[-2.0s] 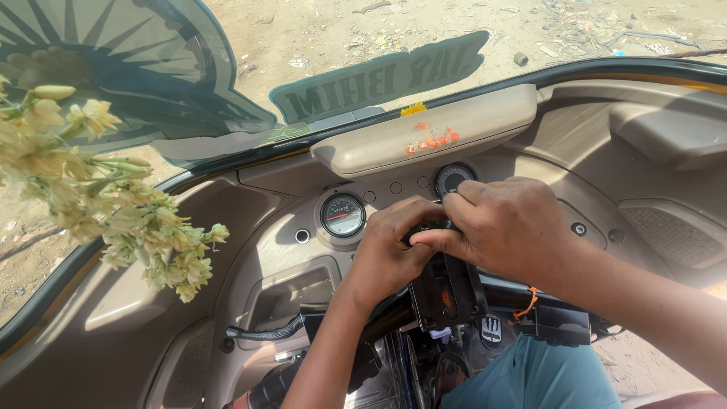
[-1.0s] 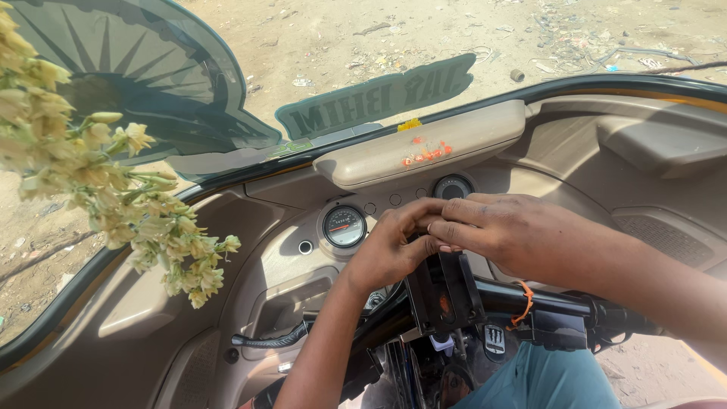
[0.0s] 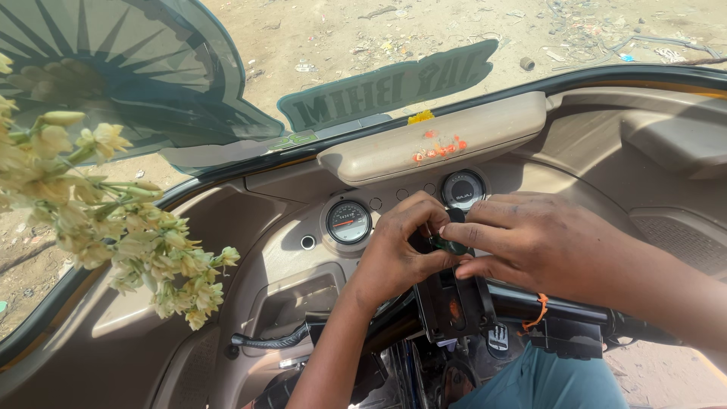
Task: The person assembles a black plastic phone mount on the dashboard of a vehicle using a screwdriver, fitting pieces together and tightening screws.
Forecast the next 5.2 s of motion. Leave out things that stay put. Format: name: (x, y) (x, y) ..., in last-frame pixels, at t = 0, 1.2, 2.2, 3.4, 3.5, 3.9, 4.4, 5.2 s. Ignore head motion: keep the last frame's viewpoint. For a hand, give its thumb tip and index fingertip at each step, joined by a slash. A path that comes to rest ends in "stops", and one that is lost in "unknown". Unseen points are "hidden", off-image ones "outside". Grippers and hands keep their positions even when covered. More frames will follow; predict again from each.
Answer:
green-handled screwdriver: (451, 242) (450, 244) (435, 257) (425, 242) (427, 239) (420, 243) (438, 247) (439, 241)
left hand: (458, 261)/(444, 232) (444, 252)/(459, 231) (454, 274)/(459, 228) (467, 247)/(459, 245) (473, 243)/(445, 248) (443, 246)/(438, 235) (436, 249)/(439, 225) (442, 243)/(435, 226)
right hand: (472, 276)/(446, 234) (462, 269)/(446, 237) (441, 246)/(473, 238) (490, 227)/(470, 246) (491, 217)/(484, 215) (474, 195)/(471, 198) (505, 175)/(505, 183) (508, 174)/(506, 187)

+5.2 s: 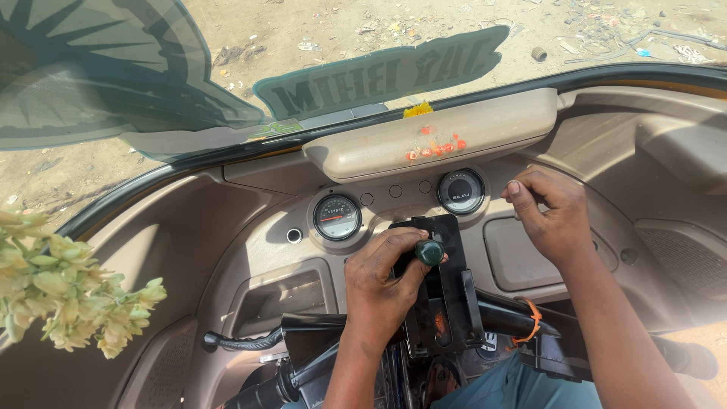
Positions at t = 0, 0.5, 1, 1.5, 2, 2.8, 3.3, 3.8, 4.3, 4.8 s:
green-handled screwdriver: (429, 252) (427, 255) (426, 253) (416, 263) hidden hidden (447, 261) (461, 267) (454, 245) (452, 265)
left hand: (433, 255)/(426, 236) (426, 254)/(423, 238) (433, 251)/(426, 241) (439, 258)/(418, 238) (430, 273)/(432, 260) (438, 257)/(431, 247) (415, 264)/(412, 232) (313, 227)/(320, 222) (325, 229)/(331, 225) (326, 228)/(333, 225)
right hand: (511, 181)/(508, 195) (514, 179)/(510, 192) (516, 181)/(511, 193) (427, 297)/(402, 280) (420, 263)/(468, 276) (405, 263)/(436, 265) (468, 294)/(452, 256) (473, 292)/(468, 263) (448, 262)/(450, 233) (451, 285)/(449, 254)

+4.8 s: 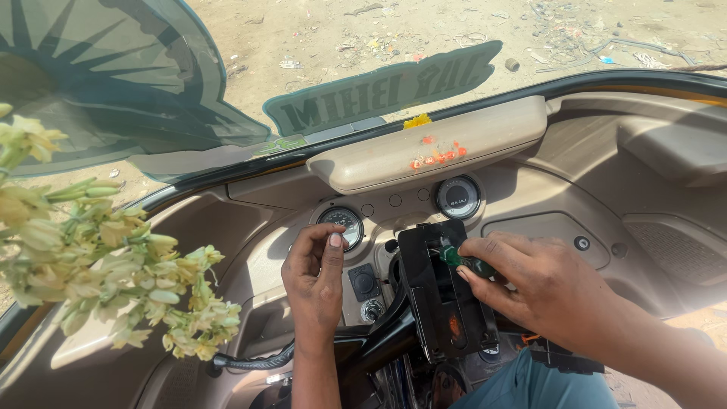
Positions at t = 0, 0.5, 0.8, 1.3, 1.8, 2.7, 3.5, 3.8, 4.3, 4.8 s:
green-handled screwdriver: (466, 262) (463, 258) (461, 257) (466, 253) (462, 255) (442, 251) (460, 263) (452, 268) hidden hidden
left hand: (338, 235)/(343, 232) (338, 235)/(344, 233) (339, 236)/(344, 234) (339, 236)/(344, 234) (342, 238)/(347, 234) (461, 280)/(456, 237) (383, 243)/(394, 220) (456, 282)/(467, 241) (465, 264)/(456, 235) (441, 263)/(429, 254)
right hand: (466, 282)/(462, 252) (460, 278)/(460, 246) (455, 275)/(454, 244) (460, 271)/(461, 240) (456, 273)/(455, 241) (484, 287)/(449, 256) (517, 314)/(460, 280) (494, 302)/(453, 274) (469, 232)/(471, 276) (402, 273)/(416, 273)

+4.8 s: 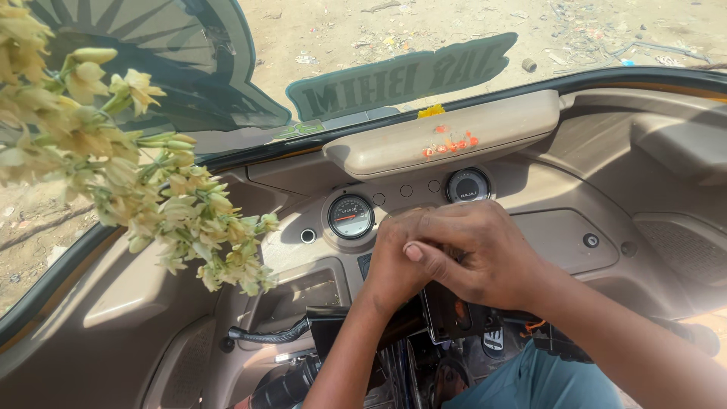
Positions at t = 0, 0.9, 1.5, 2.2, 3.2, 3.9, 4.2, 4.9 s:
green-handled screwdriver: hidden hidden hidden hidden hidden hidden (476, 228) (481, 243)
left hand: (453, 246)/(441, 237) (456, 255)/(462, 229) (467, 240)/(465, 221) (462, 244)/(451, 230) (465, 247)/(453, 243) (362, 228)/(369, 215) (372, 228)/(379, 218) (408, 246)/(423, 239)
right hand: (417, 249)/(429, 252) (451, 256)/(478, 254) (433, 234)/(448, 250) (418, 242)/(445, 250) (467, 220)/(467, 257) (474, 256)/(485, 274) (450, 247)/(442, 235) (479, 275)/(482, 236)

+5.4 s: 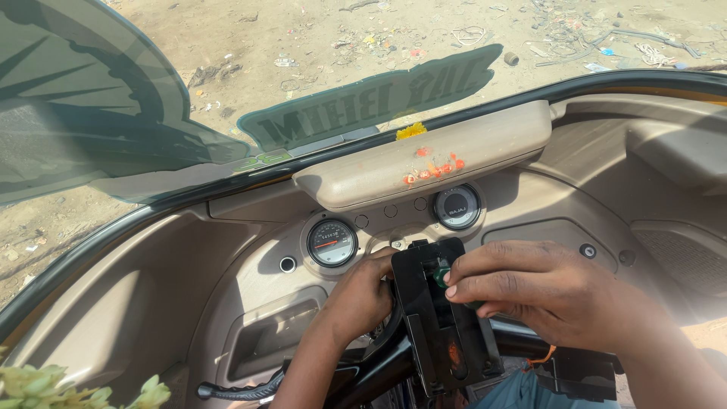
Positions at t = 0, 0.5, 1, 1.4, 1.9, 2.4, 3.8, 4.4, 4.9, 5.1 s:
green-handled screwdriver: (452, 283) (442, 283) (444, 265) (439, 314) (430, 289) hidden hidden hidden hidden hidden
left hand: (387, 285)/(412, 269) (396, 283)/(407, 261) (398, 286)/(408, 258) (404, 284)/(402, 259) (399, 280)/(402, 258) (400, 281)/(405, 254) (405, 285)/(400, 258) (403, 283)/(399, 254) stops
right hand: (479, 319)/(462, 291) (482, 313)/(436, 297) (427, 270)/(456, 249) (426, 326)/(409, 301) (409, 295)/(423, 272) (423, 274)/(439, 255) (435, 298)/(453, 279) (436, 296)/(438, 262) (435, 299)/(439, 270) (435, 287)/(453, 266)

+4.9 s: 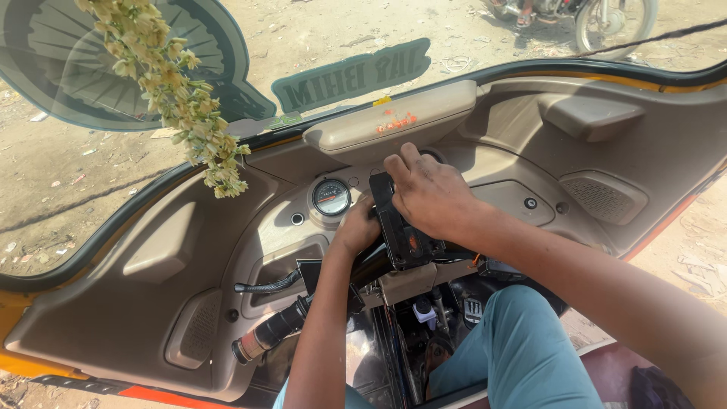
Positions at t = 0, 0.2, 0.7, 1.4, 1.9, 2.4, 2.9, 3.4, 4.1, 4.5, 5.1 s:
left hand: (387, 215)/(385, 197) (387, 215)/(386, 196) (387, 215)/(387, 197) (377, 212)/(388, 192) (373, 215)/(387, 192) (364, 207)/(370, 189) (341, 204)/(352, 186) (407, 178)/(405, 157) (407, 187)/(414, 168) (405, 194)/(419, 177) (422, 198)/(428, 158)
right hand: (394, 185)/(395, 164) (396, 185)/(408, 170) (401, 187)/(401, 171) (405, 183)/(401, 175) (411, 194)/(406, 168) (393, 186)/(416, 165) (394, 178)/(414, 167) (398, 160)/(410, 154) (394, 181)/(424, 165) (403, 186)/(410, 165) (417, 180)/(396, 155)

